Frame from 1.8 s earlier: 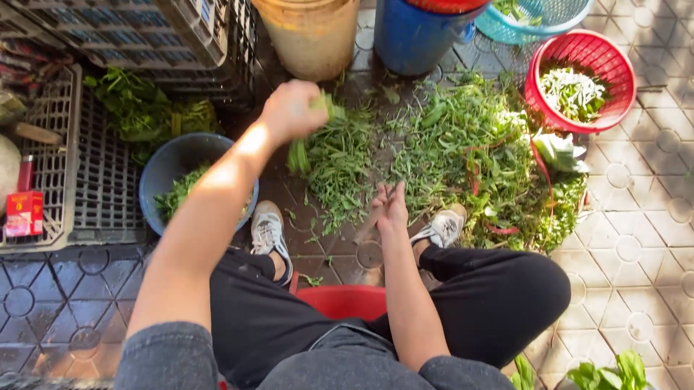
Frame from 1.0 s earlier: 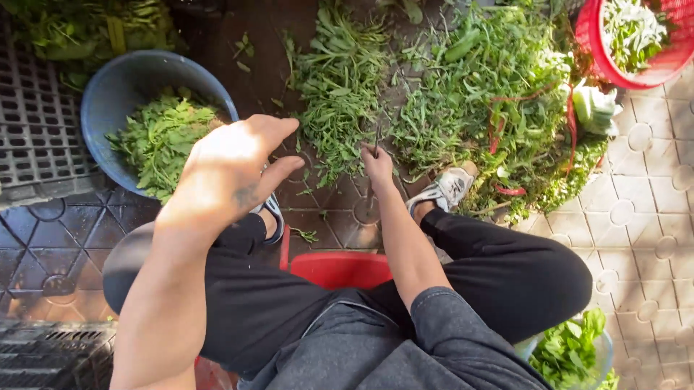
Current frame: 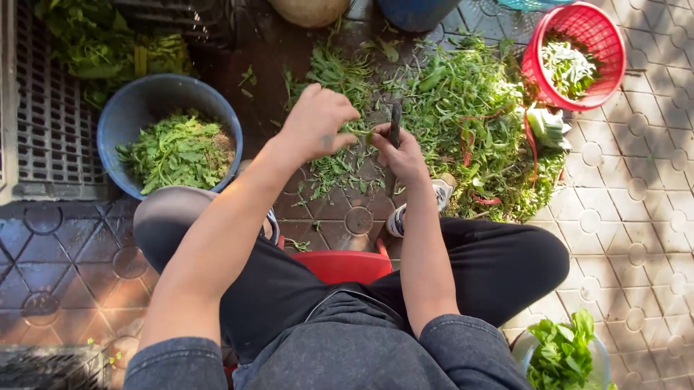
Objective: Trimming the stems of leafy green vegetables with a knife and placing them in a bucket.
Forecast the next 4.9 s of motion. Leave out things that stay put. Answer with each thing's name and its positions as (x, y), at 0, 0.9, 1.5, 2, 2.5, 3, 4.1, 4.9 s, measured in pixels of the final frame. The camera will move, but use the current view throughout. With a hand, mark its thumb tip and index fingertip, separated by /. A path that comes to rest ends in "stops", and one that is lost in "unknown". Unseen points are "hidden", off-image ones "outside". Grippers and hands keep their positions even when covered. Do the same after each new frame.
knife with wooden handle: (393, 146) hidden hidden (385, 143) (388, 169) (389, 152) (334, 153) (402, 149)
bunch of trimmed leafy stems: (356, 129) hidden hidden (338, 134) hidden hidden (255, 48) (349, 117)
left hand: (358, 138)/(350, 123) (303, 142)/(302, 114) (305, 139)/(294, 113) (328, 126)/(318, 127) (333, 130)/(331, 134) (348, 147)/(348, 154) (251, 51)/(262, 40) (337, 123)/(336, 118)
right hand: (373, 136)/(373, 134) (405, 143)/(397, 148) (339, 156)/(342, 153) (365, 143)/(366, 139) (413, 130)/(382, 130) (412, 124)/(394, 130) (324, 154)/(328, 151) (400, 116)/(392, 121)

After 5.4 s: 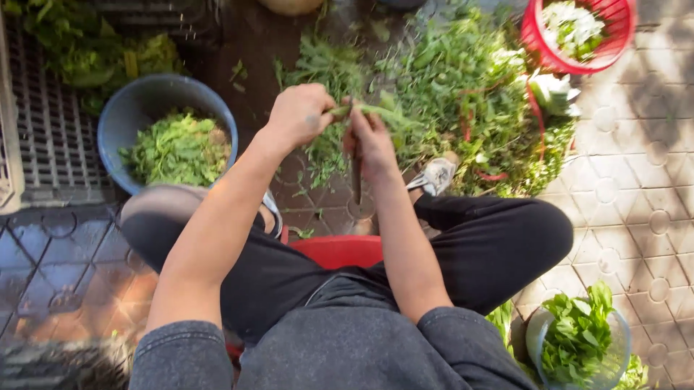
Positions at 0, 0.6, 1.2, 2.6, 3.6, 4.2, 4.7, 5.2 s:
knife with wooden handle: (356, 154) (360, 160) (359, 145) (338, 147) (353, 163) (392, 148) (359, 155) (362, 167)
bunch of trimmed leafy stems: (349, 112) (255, 73) (286, 79) (288, 92) (224, 30) (334, 126) (325, 117) (305, 98)
left hand: (335, 118)/(327, 121) (263, 62)/(260, 65) (295, 77)/(290, 77) (307, 97)/(305, 87) (245, 22)/(248, 31) (334, 140)/(333, 128) (323, 133)/(315, 134) (304, 102)/(309, 107)
right hand: (356, 103)/(346, 125) (359, 140)/(358, 138) (343, 126)/(347, 127) (344, 102)/(323, 97) (339, 145)/(338, 140) (374, 135)/(371, 125) (370, 115)/(360, 104) (402, 140)/(396, 146)

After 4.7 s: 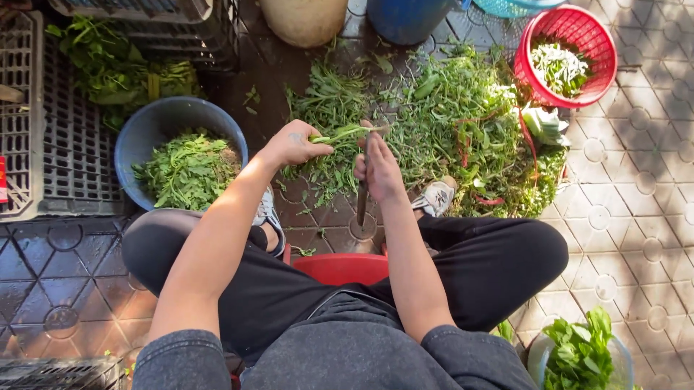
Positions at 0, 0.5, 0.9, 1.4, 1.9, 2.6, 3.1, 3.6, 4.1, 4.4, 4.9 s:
knife with wooden handle: (363, 173) (364, 187) (364, 194) (434, 135) (416, 158) (393, 177) (377, 187) (378, 209) (345, 171) (364, 168) (372, 183)
bunch of trimmed leafy stems: (332, 138) (317, 117) (298, 90) (337, 106) (362, 109) (334, 74) hidden hidden hidden hidden hidden
left hand: (330, 152)/(322, 153) (316, 121)/(320, 126) (311, 100)/(300, 80) (344, 111)/(342, 112) (371, 124)/(371, 122) (340, 88)/(327, 94) outside (274, 132)/(271, 111) (300, 137)/(296, 117) (316, 131)/(314, 120) (321, 131)/(318, 130)
right hand: (375, 137)/(365, 126) (402, 162)/(396, 168) (359, 189)/(360, 189) (421, 115)/(412, 126) (460, 110)/(418, 103) (425, 151)/(410, 157) (400, 149)/(383, 149) (369, 183)/(370, 185) (336, 168)/(346, 170) (351, 141)/(356, 147) (372, 144)/(376, 150)

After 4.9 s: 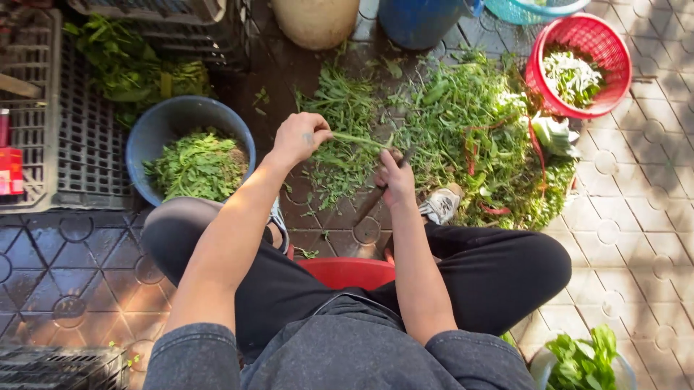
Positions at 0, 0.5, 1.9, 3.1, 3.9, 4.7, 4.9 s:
knife with wooden handle: (381, 188) (358, 192) (367, 187) (353, 165) (378, 184) (363, 147) (369, 150)
bunch of trimmed leafy stems: (354, 140) (342, 126) (350, 136) (274, 80) (359, 130) (254, 70) (255, 68)
left hand: (330, 135)/(327, 134) (316, 129)/(317, 134) (352, 137)/(351, 140) (276, 79)/(292, 72) (358, 133)/(351, 134) (268, 68)/(267, 62) (273, 60)/(276, 57)
right hand: (382, 150)/(385, 155) (371, 150)/(351, 155) (371, 143)/(360, 149) (343, 151)/(346, 156) (395, 136)/(375, 135) (353, 143)/(362, 141) (350, 127)/(351, 131)

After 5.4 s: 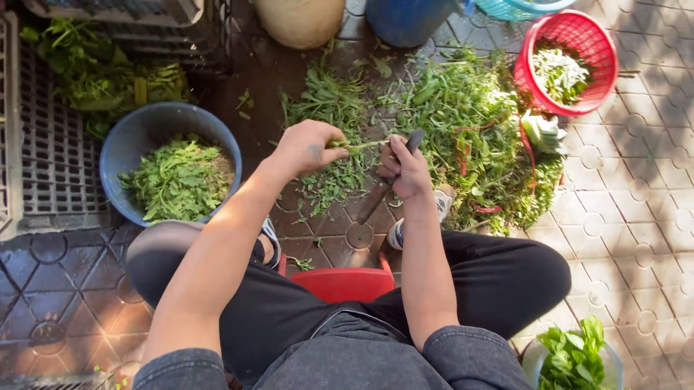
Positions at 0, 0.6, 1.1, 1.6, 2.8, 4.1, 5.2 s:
knife with wooden handle: (390, 177) (373, 166) (364, 161) (368, 168) (391, 200) (371, 194) (361, 212)
bunch of trimmed leafy stems: (342, 145) (335, 146) (228, 101) (260, 97) (340, 149) (329, 160) hidden
left hand: (345, 152)/(340, 144) (335, 146)/(333, 148) (225, 84)/(244, 101) (266, 85)/(271, 93) (351, 164)/(345, 163) (342, 170)/(337, 169) (318, 7)/(282, 19)
right hand: (393, 136)/(389, 142) (405, 140)/(388, 143) (346, 144)/(345, 140) (349, 147)/(348, 153) (422, 146)/(379, 147) (379, 146)/(362, 143) (374, 179)/(362, 183)

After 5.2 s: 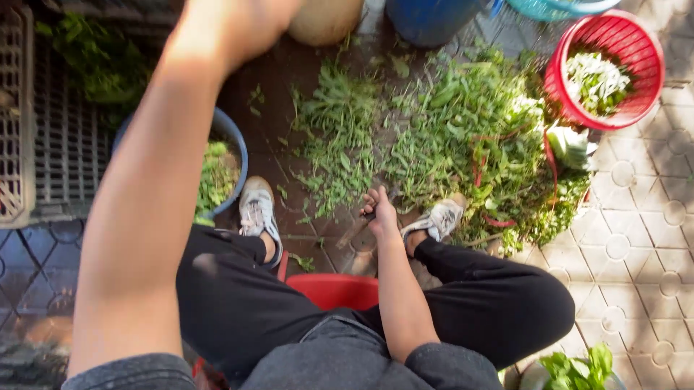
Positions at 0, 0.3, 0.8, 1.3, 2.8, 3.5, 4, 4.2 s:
knife with wooden handle: (365, 218) (370, 201) (373, 191) (377, 176) (366, 149) (347, 184) (353, 199) (363, 187)
leafy green stalk: hidden hidden hidden (350, 147) (244, 100) (335, 141) (330, 163) (322, 170)
left hand: (315, 17)/(272, 33) (274, 165)/(273, 138) (260, 168)/(256, 140) (334, 156)/(327, 150) (252, 107)/(259, 104) (343, 148)/(338, 140) (332, 184)/(336, 159) (332, 194)/(333, 157)
right hand: (382, 185)/(369, 188) (362, 181)/(361, 178) (341, 129)/(344, 129) (372, 143)/(364, 132) (342, 131)/(349, 126) (336, 155)/(338, 154) (352, 165)/(347, 153) (388, 150)/(379, 145)

